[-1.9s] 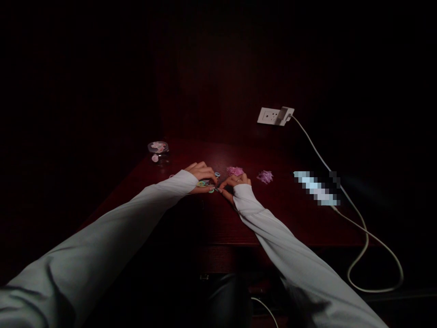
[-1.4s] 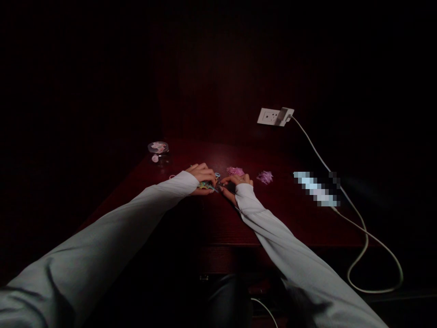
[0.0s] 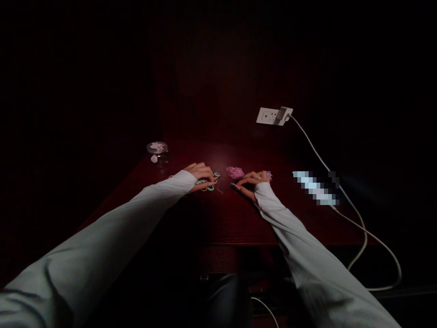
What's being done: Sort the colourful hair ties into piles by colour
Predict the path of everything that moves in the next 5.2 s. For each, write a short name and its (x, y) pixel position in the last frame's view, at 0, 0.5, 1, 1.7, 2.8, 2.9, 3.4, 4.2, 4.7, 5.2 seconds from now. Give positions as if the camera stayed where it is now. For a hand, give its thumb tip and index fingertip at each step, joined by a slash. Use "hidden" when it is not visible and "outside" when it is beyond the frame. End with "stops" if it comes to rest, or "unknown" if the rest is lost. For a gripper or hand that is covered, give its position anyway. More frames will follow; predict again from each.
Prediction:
small blue hair tie: hidden hidden hidden hidden (222, 186) (223, 184) (225, 177) (230, 178) (243, 185) hidden
left hand: (212, 183)/(212, 184) (215, 193)/(225, 189) (215, 188)/(216, 190) (213, 182)/(213, 182) (216, 185)/(217, 185) (217, 187)/(217, 186) (217, 183)/(216, 184) (216, 181)/(214, 182) (210, 177)/(206, 178) (202, 169)/(199, 170)
right hand: (234, 185)/(235, 185) (240, 185)/(241, 186) (223, 184)/(221, 179) (221, 185)/(223, 185) (222, 181)/(224, 184) (223, 180)/(224, 183) (227, 175)/(225, 177) (235, 174)/(233, 178) (246, 180)/(246, 182) (236, 181)/(235, 180)

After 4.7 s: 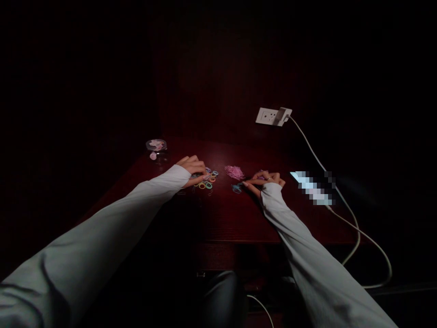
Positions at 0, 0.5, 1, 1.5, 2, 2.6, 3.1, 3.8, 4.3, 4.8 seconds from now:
left hand: (208, 176)/(205, 177) (200, 167)/(198, 168) (190, 168)/(191, 167) (193, 169)/(197, 170) (193, 169)/(196, 171) (187, 167)/(188, 169) (191, 170)/(191, 169) (199, 172)/(201, 167) (197, 171)/(196, 171) (196, 175)/(195, 167)
right hand: (244, 179)/(244, 181) (234, 180)/(233, 179) (207, 176)/(207, 171) (210, 181)/(206, 174) (204, 185)/(201, 180) (208, 181)/(206, 178) (207, 184)/(204, 180) (211, 180)/(207, 177) (215, 180)/(214, 171) (235, 164)/(229, 160)

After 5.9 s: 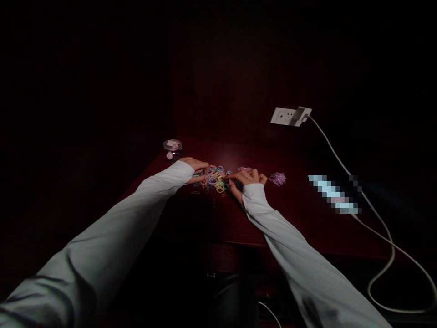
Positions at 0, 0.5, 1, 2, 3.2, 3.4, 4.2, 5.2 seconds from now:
small blue hair tie: hidden hidden hidden (210, 190) (253, 189) (253, 190) hidden hidden
right hand: (229, 180)/(224, 177) (212, 187)/(214, 185) (212, 185)/(215, 185) (211, 188)/(215, 186) (259, 185)/(259, 188) (256, 186)/(257, 188) (209, 189)/(208, 187) (246, 182)/(247, 185)

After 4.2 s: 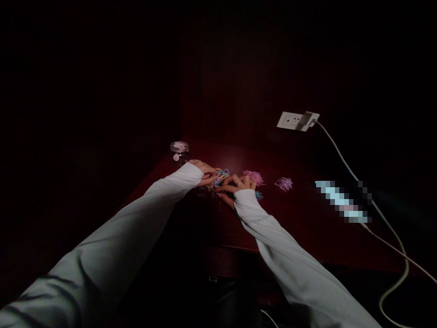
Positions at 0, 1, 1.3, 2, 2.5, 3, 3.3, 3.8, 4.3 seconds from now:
small blue hair tie: hidden (250, 190) (260, 194) hidden hidden hidden hidden hidden hidden
small blue hair tie: hidden hidden hidden hidden hidden hidden hidden (207, 192) (256, 188)
left hand: (214, 177)/(211, 179) (212, 175)/(208, 179) (211, 175)/(207, 178) (206, 168)/(200, 173) (210, 167)/(203, 173) stops
right hand: (216, 193)/(215, 190) (253, 187)/(254, 190) (265, 190)/(265, 194) (209, 189)/(211, 185) (201, 185)/(205, 187) (216, 183)/(218, 185) (212, 189)/(212, 186) (208, 188)/(209, 189) (256, 183)/(258, 187)

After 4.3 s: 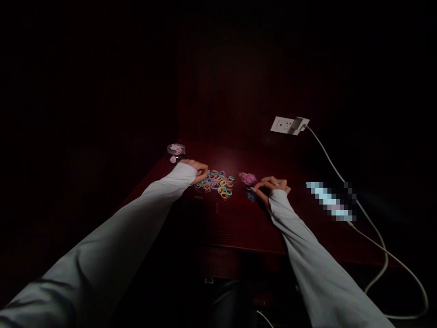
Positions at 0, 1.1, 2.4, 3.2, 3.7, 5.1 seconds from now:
small blue hair tie: hidden (198, 188) (255, 191) hidden hidden hidden
left hand: (206, 171)/(201, 177) (202, 170)/(197, 175) (203, 172)/(197, 177) (193, 178)/(183, 182) (195, 177)/(188, 183) (223, 178)/(223, 181)
right hand: (251, 184)/(252, 187) (198, 188)/(202, 185) (258, 187)/(258, 191) (260, 185)/(259, 189) (260, 187)/(258, 190) (228, 184)/(227, 184)

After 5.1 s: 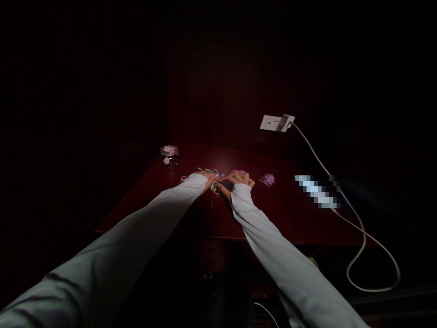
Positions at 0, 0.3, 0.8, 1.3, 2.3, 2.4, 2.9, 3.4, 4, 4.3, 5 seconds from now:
small blue hair tie: hidden (220, 181) (244, 189) hidden hidden hidden hidden hidden hidden hidden hidden
small blue hair tie: hidden hidden hidden hidden hidden hidden hidden (210, 180) (248, 184) (244, 189) hidden
left hand: (214, 176)/(215, 178) (213, 173)/(212, 181) (201, 171)/(197, 177) (194, 172)/(191, 176) (201, 176)/(199, 179) (201, 176)/(200, 179) (204, 174)/(203, 178) (208, 176)/(206, 180) (207, 176)/(207, 178) (206, 176)/(207, 178) (209, 175)/(212, 176)
right hand: (218, 181)/(218, 181) (220, 179)/(221, 182) (246, 185)/(246, 187) (245, 184)/(243, 182) (235, 187)/(232, 185) (235, 187)/(232, 185) (213, 180)/(213, 179) (209, 177)/(210, 181) (249, 180)/(249, 184) (247, 183)/(246, 187) (215, 184)/(217, 182)

